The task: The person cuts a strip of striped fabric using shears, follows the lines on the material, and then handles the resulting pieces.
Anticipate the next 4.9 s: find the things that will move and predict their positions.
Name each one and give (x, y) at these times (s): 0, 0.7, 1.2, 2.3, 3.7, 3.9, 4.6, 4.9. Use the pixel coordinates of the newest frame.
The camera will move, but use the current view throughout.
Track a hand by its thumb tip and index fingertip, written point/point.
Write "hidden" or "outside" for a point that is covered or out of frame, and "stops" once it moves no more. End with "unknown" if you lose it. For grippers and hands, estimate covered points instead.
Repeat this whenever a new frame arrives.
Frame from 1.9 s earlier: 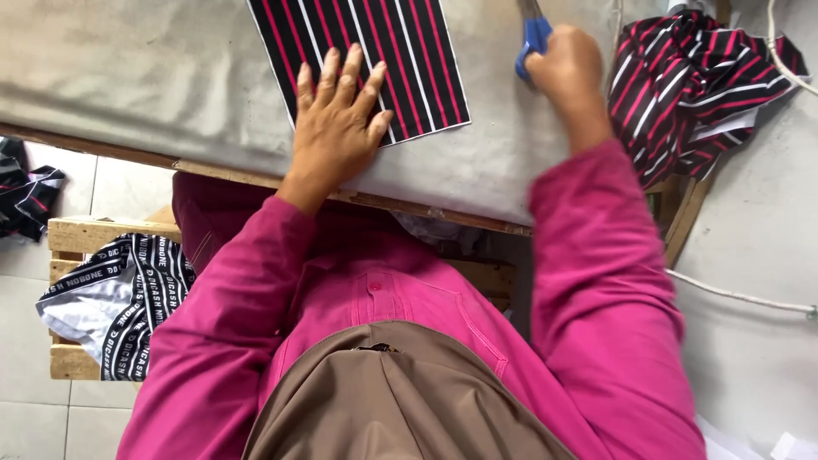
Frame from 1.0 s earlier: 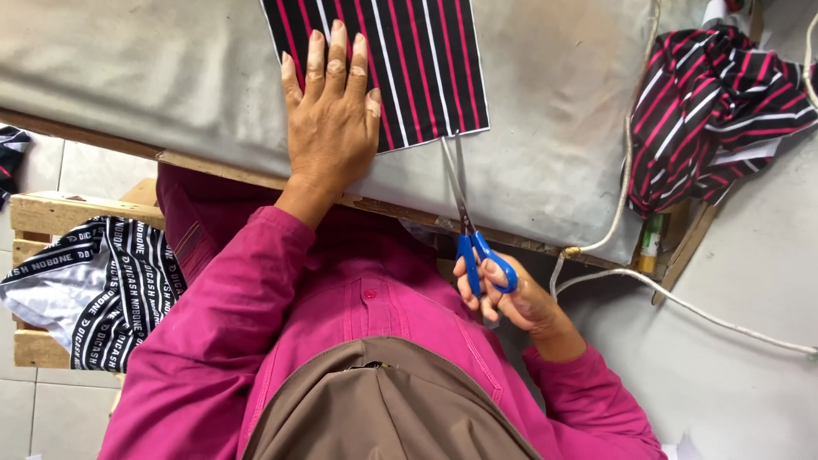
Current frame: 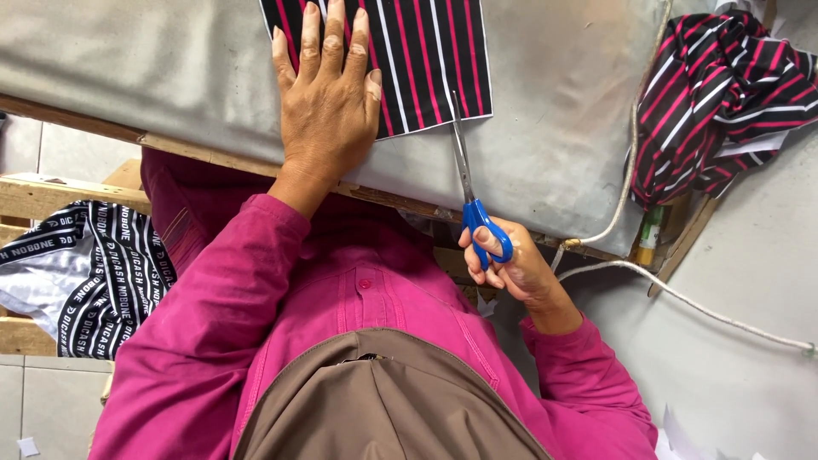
blue-handled shears: (469, 194) (469, 179) (470, 170) (467, 144) (460, 102) (457, 91) (449, 73) (448, 55)
black fabric panel with pink and white stripes: (386, 57) (386, 46) (386, 42) (383, 36) (382, 33) (379, 31) stops
left hand: (375, 70)/(362, 12) (400, 86)/(386, 24) (397, 86)/(386, 21) (397, 87)/(387, 23) (394, 89)/(384, 23) stops
right hand: (477, 231)/(464, 243) (471, 212)/(462, 232) (471, 202)/(462, 223) (466, 174)/(458, 199) (458, 129)/(451, 161) (451, 118)/(448, 150) (443, 99)/(445, 131) (437, 80)/(441, 116)

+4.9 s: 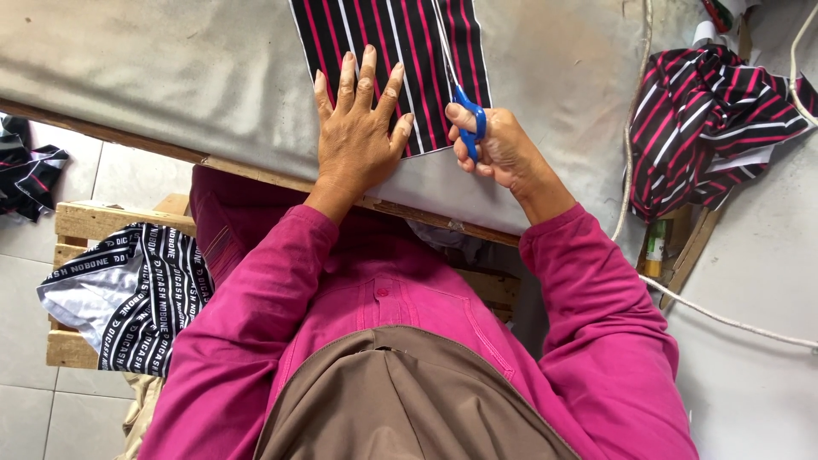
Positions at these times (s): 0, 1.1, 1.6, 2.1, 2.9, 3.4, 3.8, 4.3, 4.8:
blue-handled shears: (455, 84) (596, 25) (611, 16) (611, 16) (611, 16) (611, 16) (608, 16) (595, 32) (556, 128)
black fabric panel with pink and white stripes: (395, 69) (384, 13) (380, 2) (388, 78) (376, 73) (384, 84) (379, 82) (385, 85) (388, 104)
left hand: (410, 117)/(402, 64) (399, 128)/(394, 87) (366, 156)/(360, 157) (386, 242)/(381, 237) (465, 164)/(464, 114) (452, 128)/(456, 86) (507, 263)/(527, 228) (426, 116)/(421, 68) (384, 76)/(369, 30)
right hand: (447, 105)/(451, 136) (581, 83)/(592, 71) (501, 126)/(502, 127) (529, 200)/(522, 193) (574, 89)/(577, 104) (511, 221)/(515, 212) (592, 53)/(609, 37) (595, 63)/(608, 53) (559, 178)/(547, 172)

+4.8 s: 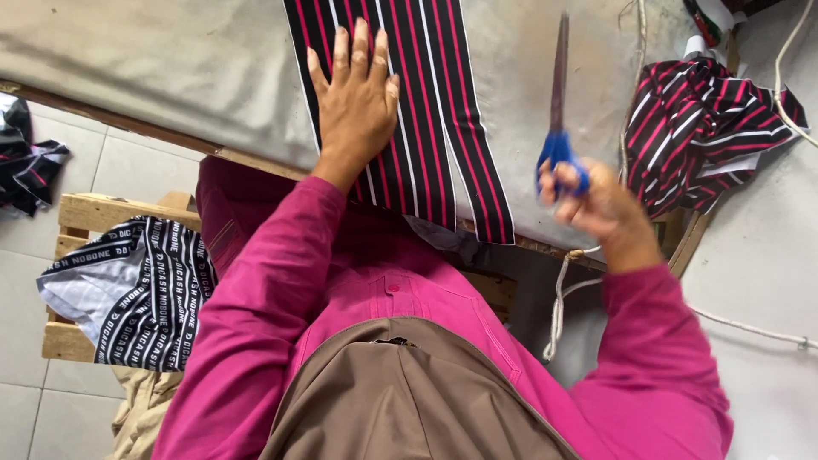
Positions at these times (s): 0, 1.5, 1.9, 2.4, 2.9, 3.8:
blue-handled shears: (557, 128) (452, 164) (451, 152) (445, 130) (443, 114) (437, 82)
right hand: (558, 177)/(546, 171) (455, 191)/(449, 214) (455, 176)/(446, 202) (451, 150)/(440, 181) (446, 131)/(438, 165) (434, 95)/(431, 134)

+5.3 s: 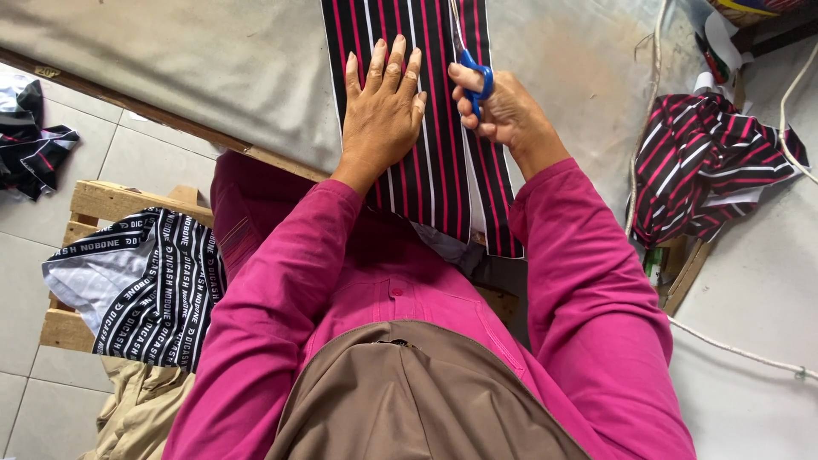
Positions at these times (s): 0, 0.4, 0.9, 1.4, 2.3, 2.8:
blue-handled shears: (463, 49) (572, 51) (611, 50) stops
black fabric panel with pink and white stripes: (419, 102) (421, 79) (425, 16) (416, 50) (432, 91) (418, 107)
left hand: (423, 93)/(418, 49) (423, 91)/(418, 47) (370, 111)/(359, 116) (397, 228)/(397, 212) (366, 155)/(354, 159) (367, 208)/(358, 190)
right hand: (446, 68)/(455, 91) (566, 96)/(590, 70) (521, 191)/(522, 193) (546, 284)/(528, 273) (468, 244)/(473, 239) (491, 272)/(490, 268)

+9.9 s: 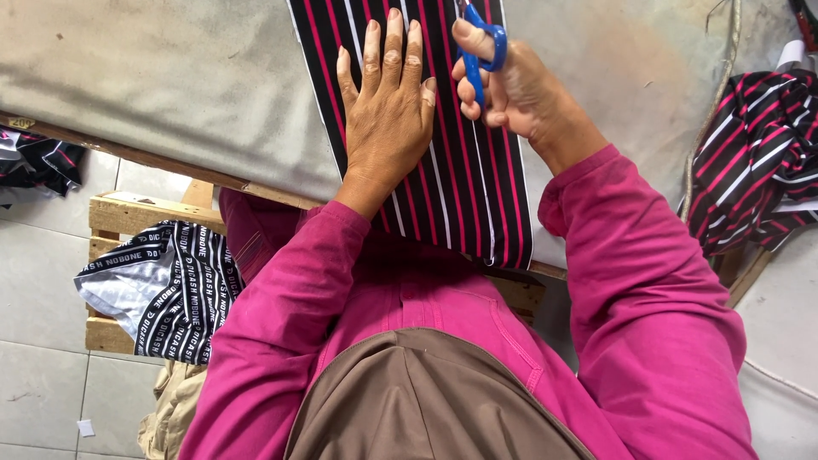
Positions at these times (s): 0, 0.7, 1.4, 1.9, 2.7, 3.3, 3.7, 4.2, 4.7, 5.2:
blue-handled shears: (468, 15) (477, 18) outside outside outside outside outside (611, 16) (593, 54) (495, 158)
black fabric panel with pink and white stripes: (422, 115) (421, 115) (418, 110) (421, 108) (426, 70) (426, 104) (431, 152) (429, 131) (424, 119) (418, 119)
left hand: (429, 81)/(415, 24) (429, 80)/(415, 23) (428, 76)/(414, 20) (429, 77)/(414, 19) (369, 127)/(363, 126) (375, 192)/(376, 186) (415, 295)/(410, 296) (432, 67)/(421, 10) (401, 7)/outside (393, 11)/outside
right hand: (454, 26)/(453, 75) outside/(453, 42) outside outside (530, 189)/(535, 194) (592, 246)/(589, 237) (653, 330)/(643, 323) (603, 46)/(616, 18) (593, 100)/(588, 102) (510, 176)/(486, 205)

